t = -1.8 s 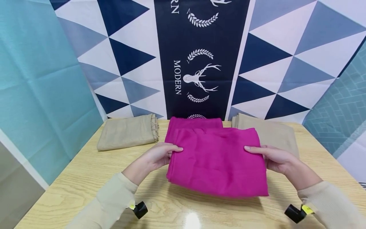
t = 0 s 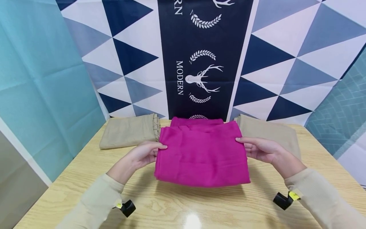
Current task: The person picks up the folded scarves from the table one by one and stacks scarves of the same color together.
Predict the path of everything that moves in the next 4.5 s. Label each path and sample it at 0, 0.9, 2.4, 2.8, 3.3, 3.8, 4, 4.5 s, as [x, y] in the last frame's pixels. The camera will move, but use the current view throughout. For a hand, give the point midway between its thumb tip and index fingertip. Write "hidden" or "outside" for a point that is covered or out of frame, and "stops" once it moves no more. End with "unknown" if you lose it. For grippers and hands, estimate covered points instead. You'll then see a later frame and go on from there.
folded magenta scarf with tassels: [202, 154] [191, 154] [171, 154] [166, 153] [158, 159] [154, 163] [152, 164] [150, 170]
left hand: [174, 147] [163, 147] [143, 144] [138, 144] [134, 148] [128, 152] [127, 154] [125, 158]
right hand: [242, 139] [229, 136] [209, 137] [205, 139] [199, 145] [193, 150] [191, 153] [187, 157]

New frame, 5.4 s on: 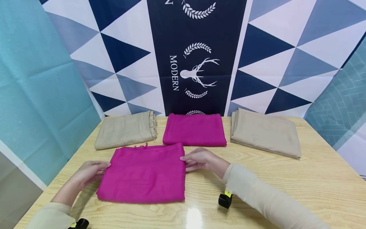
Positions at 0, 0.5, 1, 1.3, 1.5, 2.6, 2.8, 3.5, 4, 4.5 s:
left hand: [116, 165] [114, 161] [120, 154] [133, 148] [139, 144] [159, 123] [161, 121] [164, 119] [166, 122] [167, 122]
right hand: [188, 159] [198, 155] [211, 151] [216, 146] [217, 142] [227, 123] [227, 121] stops

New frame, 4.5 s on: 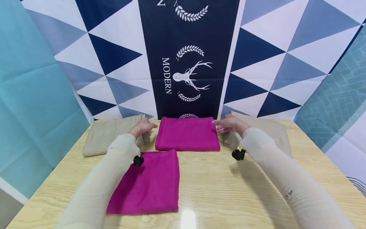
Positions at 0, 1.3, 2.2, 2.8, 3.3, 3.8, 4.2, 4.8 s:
left hand: [160, 125] [170, 129] [170, 130] [170, 130] [172, 130] [173, 129] [173, 128] [171, 128]
right hand: [223, 123] [217, 128] [216, 128] [216, 129] [216, 129] [217, 127] [222, 125] [222, 124]

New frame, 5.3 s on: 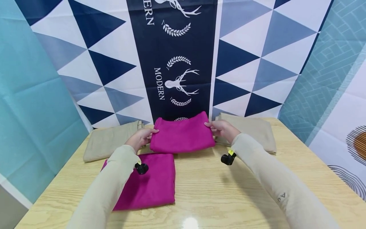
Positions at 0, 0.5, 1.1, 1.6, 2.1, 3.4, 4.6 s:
folded magenta scarf: [182, 135] [181, 135] [182, 137] [180, 139] [178, 140] [171, 145] [160, 147]
left hand: [164, 131] [163, 131] [162, 131] [160, 133] [159, 134] [150, 138] [139, 138]
right hand: [211, 125] [211, 125] [212, 127] [211, 129] [210, 130] [203, 134] [193, 137]

